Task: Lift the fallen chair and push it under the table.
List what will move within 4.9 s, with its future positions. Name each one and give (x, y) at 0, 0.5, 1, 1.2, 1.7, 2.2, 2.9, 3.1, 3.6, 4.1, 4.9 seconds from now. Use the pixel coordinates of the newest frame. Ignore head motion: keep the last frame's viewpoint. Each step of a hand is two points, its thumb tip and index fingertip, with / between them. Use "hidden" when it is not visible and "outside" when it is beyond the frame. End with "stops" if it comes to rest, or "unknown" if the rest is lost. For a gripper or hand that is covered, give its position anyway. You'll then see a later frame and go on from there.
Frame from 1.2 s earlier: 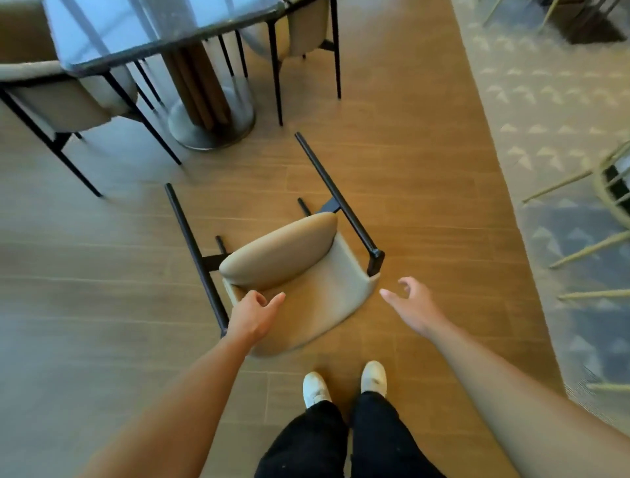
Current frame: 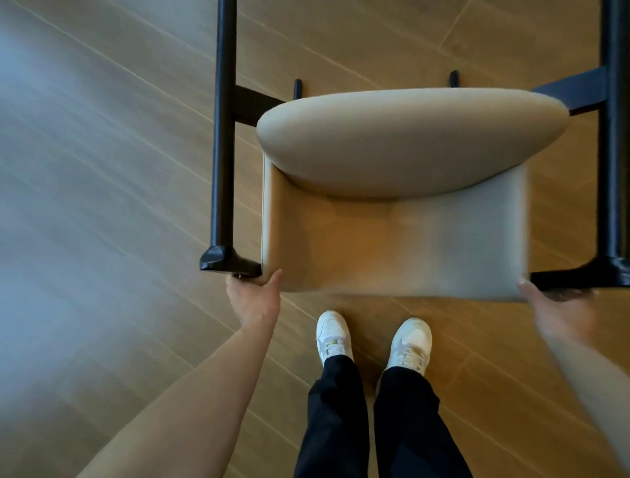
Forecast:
beige armchair with black legs: hidden hidden hidden (395, 197) (394, 197) (393, 196) (419, 88) (430, 37) outside outside outside

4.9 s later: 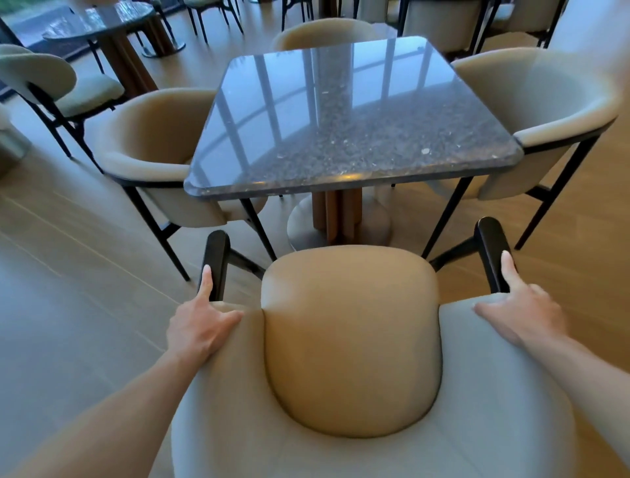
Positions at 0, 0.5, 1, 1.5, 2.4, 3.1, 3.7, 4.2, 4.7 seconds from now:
beige armchair with black legs: (356, 379) (349, 305) (350, 290) (349, 283) (353, 277) (365, 278) (366, 268) (365, 264) (366, 262)
left hand: (241, 310)/(205, 263) (250, 264)/(228, 226) (257, 246)/(235, 217) (259, 241)/(241, 213) (276, 245)/(243, 213) (269, 250)/(249, 217) (276, 237)/(256, 206) (279, 231)/(261, 200) (280, 229)/(262, 202)
right hand: (477, 304)/(509, 251) (455, 256)/(471, 214) (440, 240)/(456, 204) (432, 233)/(450, 200) (420, 240)/(456, 202) (454, 237)/(463, 198) (447, 224)/(458, 187) (446, 220)/(457, 185) (444, 218)/(456, 184)

